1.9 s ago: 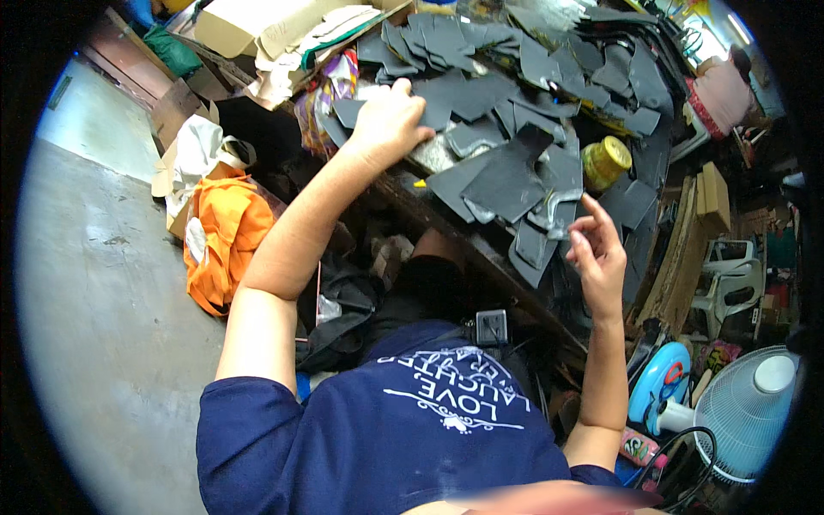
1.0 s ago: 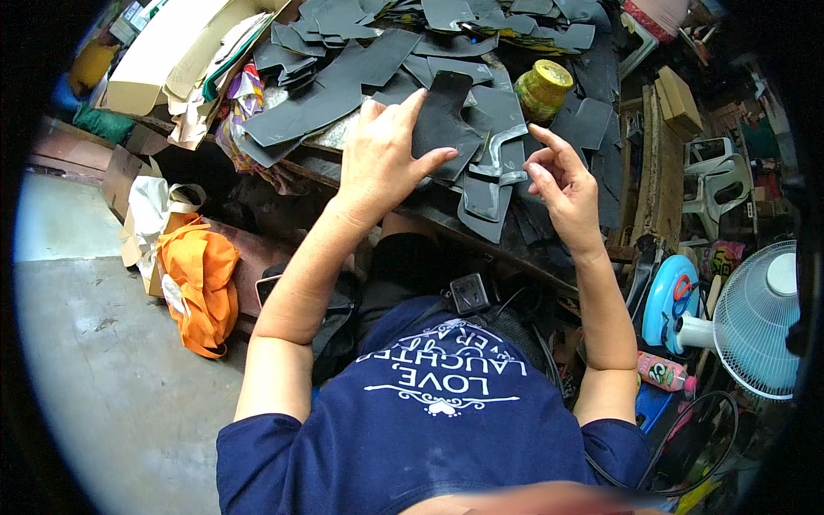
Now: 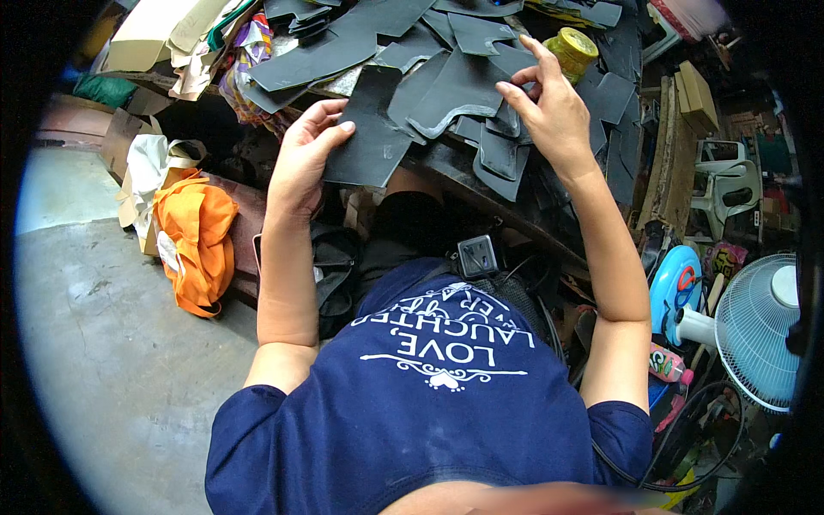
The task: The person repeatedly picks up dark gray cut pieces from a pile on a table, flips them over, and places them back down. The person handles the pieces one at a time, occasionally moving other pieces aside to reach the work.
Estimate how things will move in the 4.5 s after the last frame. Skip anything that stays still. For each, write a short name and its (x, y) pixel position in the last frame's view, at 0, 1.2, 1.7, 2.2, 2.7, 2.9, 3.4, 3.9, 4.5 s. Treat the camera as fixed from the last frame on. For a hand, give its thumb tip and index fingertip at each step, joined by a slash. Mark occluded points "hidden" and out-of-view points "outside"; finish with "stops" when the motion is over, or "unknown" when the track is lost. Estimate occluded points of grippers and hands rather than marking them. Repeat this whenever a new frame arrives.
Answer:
dark gray L-shaped piece: (369, 135) (371, 148) (374, 133) (390, 98) (399, 84) (381, 91) stops
gray L-shaped piece with glued edge: (457, 90) (537, 96) (521, 102) (493, 75) (510, 79) (510, 79) (507, 69) (496, 50) (496, 49)
long notched dark gray piece: (500, 180) (500, 180) (500, 180) (500, 180) (500, 180) (500, 180) (500, 180) (500, 180) (540, 105)
left hand: (352, 124)/(354, 104) (355, 136)/(361, 120) (357, 122)/(357, 105) (371, 87)/(367, 62) (381, 76)/(376, 45) (481, 125)/(479, 80) (507, 115)/(489, 77) (485, 79)/(475, 63) (487, 81)/(478, 59)
right hand: (509, 87)/(524, 44) (591, 95)/(607, 64) (586, 99)/(597, 67) (552, 78)/(559, 41) (543, 117)/(557, 79) (535, 113)/(557, 69) (541, 118)/(559, 74) (532, 118)/(557, 75) (566, 133)/(591, 88)

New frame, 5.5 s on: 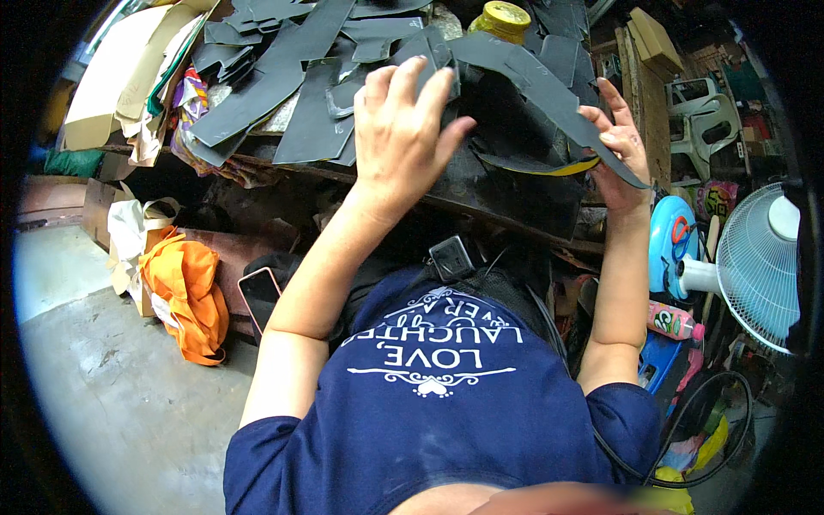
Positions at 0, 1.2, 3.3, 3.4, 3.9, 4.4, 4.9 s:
gray L-shaped piece with glued edge: (418, 54) (403, 116) (392, 93) (392, 89) stops
long notched dark gray piece: (541, 88) (561, 102) (614, 98) (614, 98) (607, 103) (618, 109) (608, 106)
notched gray piece with yellow back: (541, 165) (528, 110) (542, 84) (542, 84) (542, 84) (546, 68) (547, 46)
left hand: (469, 119)/(451, 78) (373, 135)/(393, 107) (367, 123)/(368, 87) (371, 123)/(373, 86) (368, 108)/(367, 72) (538, 142)/(552, 122) (533, 58)/(537, 47)
right hand: (611, 144)/(599, 83) (593, 164)/(591, 115) (628, 124)/(648, 102) (628, 127)/(649, 105) (627, 137)/(648, 113) (632, 137)/(656, 118) (619, 141)/(641, 121)

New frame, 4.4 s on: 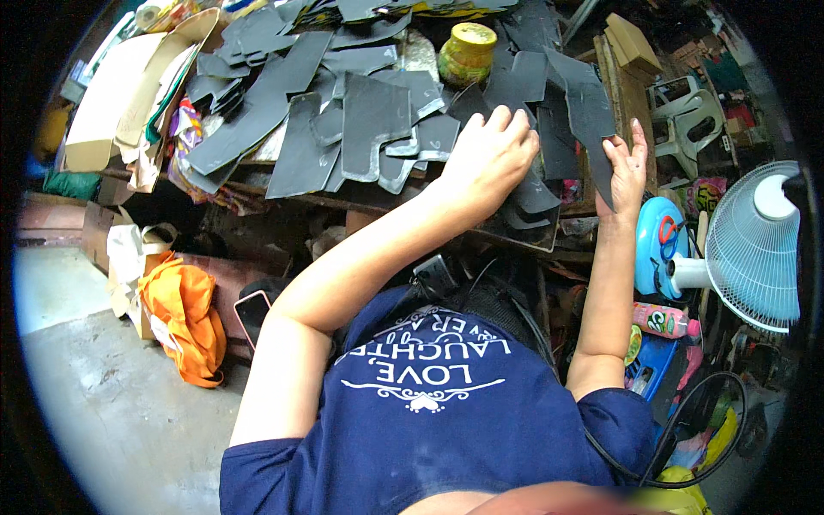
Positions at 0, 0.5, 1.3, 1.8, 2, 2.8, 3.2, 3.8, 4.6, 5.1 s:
gray L-shaped piece with glued edge: (373, 116) (373, 116) (373, 116) (379, 104) (379, 104) (337, 83) (354, 84) (368, 111) stops
long notched dark gray piece: (587, 116) (578, 114) (540, 109) (558, 126) (508, 116) (418, 94) (438, 89) (555, 123) (513, 205) (520, 203)
notched gray piece with yellow back: (518, 84) (516, 62) hidden hidden hidden hidden hidden hidden hidden (544, 93)
gray L-shaped piece with glued edge: (418, 93) (418, 93) (418, 93) (418, 93) (418, 93) (418, 93) (401, 113) (483, 115) (477, 102) (483, 97)
left hand: (510, 156)/(524, 135) (499, 76)/(501, 65) (474, 193)/(481, 159) (397, 148)/(373, 111) (387, 144)/(366, 105) (353, 113)/(339, 97) (368, 120)/(348, 99) (474, 159)/(467, 125) (469, 155)/(483, 132) (487, 179)/(491, 134)
right hand: (606, 142)/(630, 120) (594, 148)/(616, 125) (536, 135)/(539, 105) (537, 126)/(543, 105) (516, 107)/(526, 96) (430, 89)/(427, 85) (463, 83)/(461, 82) (563, 121)/(565, 108) (523, 182)/(524, 159) (523, 185)/(524, 163)

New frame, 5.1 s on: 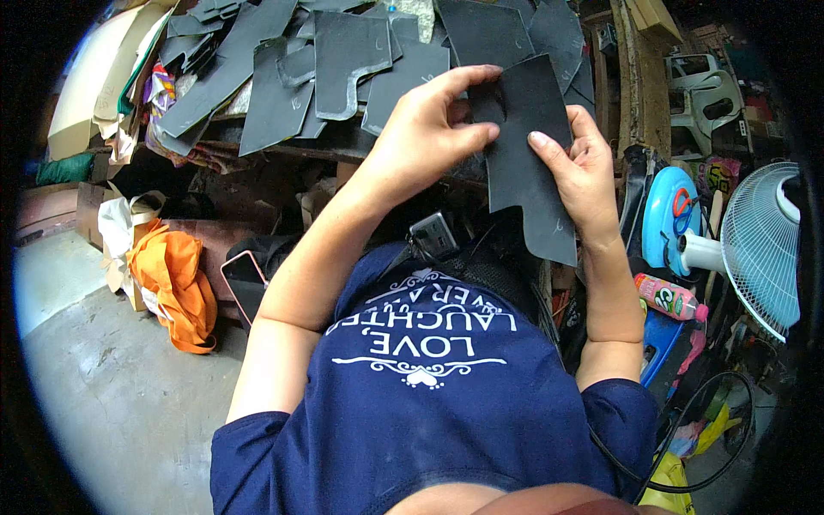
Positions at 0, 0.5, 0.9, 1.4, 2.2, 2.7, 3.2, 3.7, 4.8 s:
dark gray L-shaped piece: (270, 111) (270, 111) (270, 111) (270, 111) (270, 111) (270, 111) (270, 111) (270, 111) (257, 93)
gray L-shaped piece with glued edge: (350, 51) (350, 51) (350, 51) (350, 51) (350, 51) (350, 51) (350, 51) (349, 34) (342, 56)
long notched dark gray piece: (528, 154) (536, 176) (543, 174) (527, 162) (553, 166) (580, 177) (527, 104) hidden hidden
gray L-shaped piece with glued edge: (487, 36) (518, 60) (525, 56) (523, 40) (584, 56) (627, 96) (561, 47) hidden hidden
left hand: (489, 125)/(495, 76) (495, 144)/(503, 65) (505, 147)/(514, 65) (522, 102)/(513, 56) (567, 113)/(539, 36) (571, 145)/(571, 90) (430, 128)/(431, 101) (368, 95)/(339, 50) (231, 108)/(211, 82)
right hand: (531, 134)/(534, 110) (553, 120)/(546, 113) (557, 120)/(550, 106) (555, 100)/(552, 128) (608, 95)/(598, 97) (612, 134)/(622, 105) (570, 77)/(616, 49) (482, 76)/(476, 38) (405, 33)/outside

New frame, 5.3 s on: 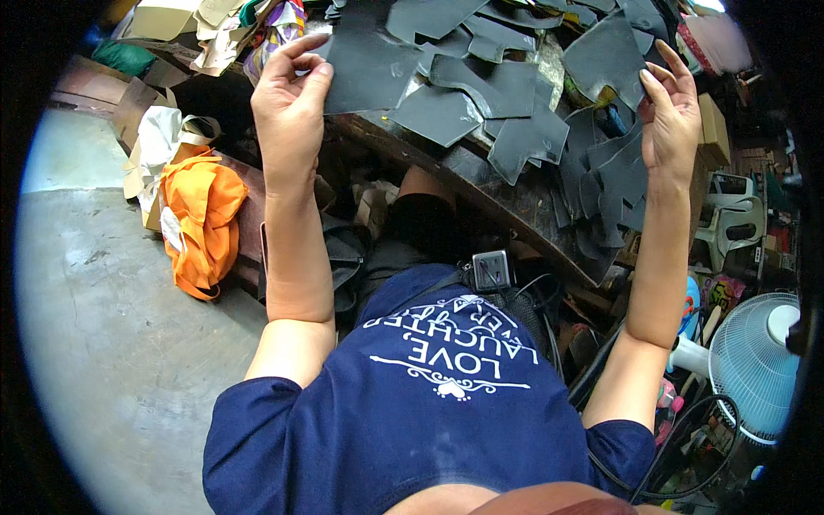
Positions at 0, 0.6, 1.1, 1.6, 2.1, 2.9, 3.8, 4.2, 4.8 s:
dark gray L-shaped piece: (367, 67) (387, 82) (376, 98) (381, 110) (433, 115) (441, 161) (385, 93) (358, 64) (358, 64)
gray L-shaped piece with glued edge: (605, 58) (552, 147) (552, 147) (552, 147) (552, 147) (552, 147) (552, 147) (552, 147) (613, 120)
gray L-shaped piece marked 6: (528, 139) (528, 139) (528, 139) (528, 139) (528, 139) (528, 139) (528, 139) (520, 122) (507, 115)
gray L-shaped piece with curved edge: (492, 85) (492, 85) (492, 85) (517, 76) (579, 122) (467, 115) (407, 51) (382, 29) (382, 29)
left hand: (329, 62)/(323, 34) (351, 73)/(354, 52) (338, 91)/(340, 70) (343, 99)/(344, 80) (392, 100)/(397, 82) (442, 134)/(426, 79) (424, 47)/(418, 20) (510, 149)/(506, 105) (488, 116)/(492, 107)
right hand: (645, 72)/(656, 47) (580, 111)/(580, 79) (525, 88)/(527, 37) (564, 48)/(559, 23) (623, 75)/(629, 48) (495, 81)/(480, 46) (595, 138)/(605, 105) (587, 134)/(605, 98) (632, 125)/(648, 102)

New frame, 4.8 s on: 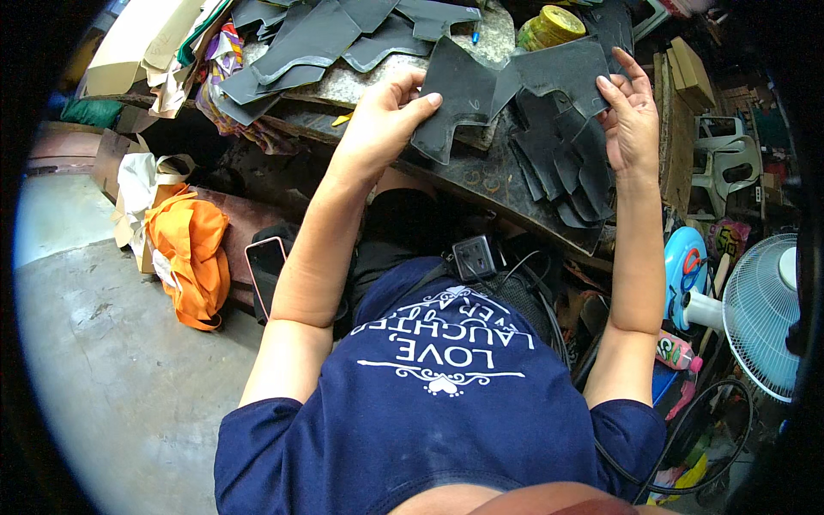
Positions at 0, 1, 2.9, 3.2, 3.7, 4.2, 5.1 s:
gray L-shaped piece with glued edge: (564, 73) (511, 80) (488, 82) (494, 78) (467, 52) (411, 59) (411, 59)
gray L-shaped piece marked 6: (457, 93) (344, 97) (376, 71) stops
left hand: (438, 98)/(443, 88) (334, 113)/(329, 90) (441, 107)/(421, 75) (464, 120)/(456, 76) (408, 76)/(402, 45) (496, 133)/(498, 114) (530, 152)/(552, 100)
right hand: (597, 77)/(611, 50) (555, 79)/(550, 40) (599, 153)/(595, 125) (581, 151)/(574, 124) (609, 157)/(604, 133) (568, 184)/(586, 132) (613, 170)/(617, 139)

